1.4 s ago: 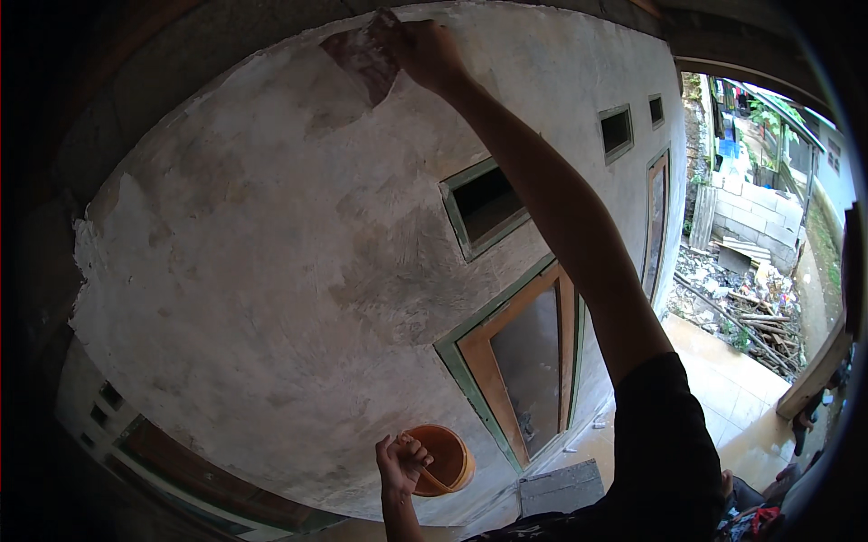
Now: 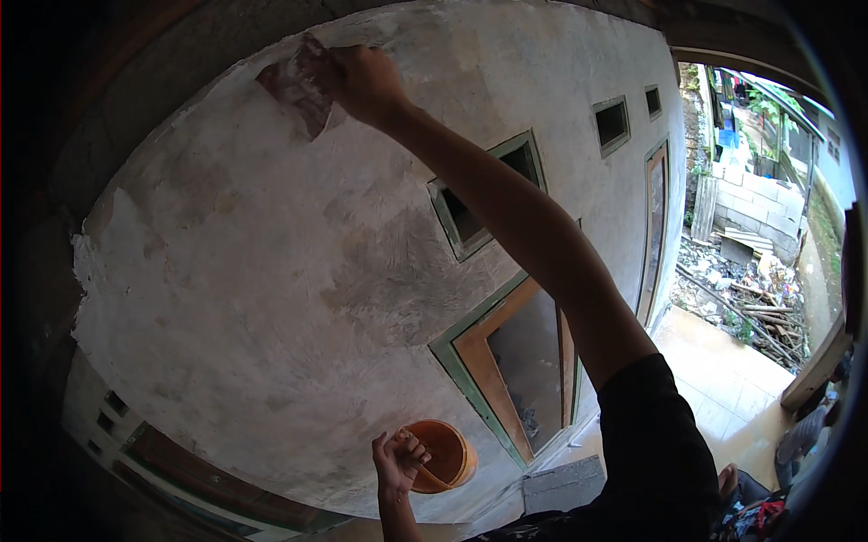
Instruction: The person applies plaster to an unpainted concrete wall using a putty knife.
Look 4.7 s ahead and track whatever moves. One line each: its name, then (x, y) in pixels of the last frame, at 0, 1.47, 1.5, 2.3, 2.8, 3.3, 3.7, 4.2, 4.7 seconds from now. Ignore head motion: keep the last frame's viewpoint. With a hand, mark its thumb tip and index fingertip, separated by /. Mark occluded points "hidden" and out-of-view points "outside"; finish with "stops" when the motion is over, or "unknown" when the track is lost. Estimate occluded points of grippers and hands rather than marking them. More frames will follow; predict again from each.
dark red putty knife: (301, 85) (425, 31) (414, 35) (502, 27) (437, 45) (365, 62) (521, 17) (363, 37) (358, 71)
right hand: (320, 69)/(324, 71) (424, 49)/(429, 52) (414, 53)/(420, 56) (519, 14)/(531, 22) (446, 51)/(453, 58) (389, 39)/(391, 42) outside/(534, 10) (362, 56)/(371, 60) (385, 50)/(393, 56)

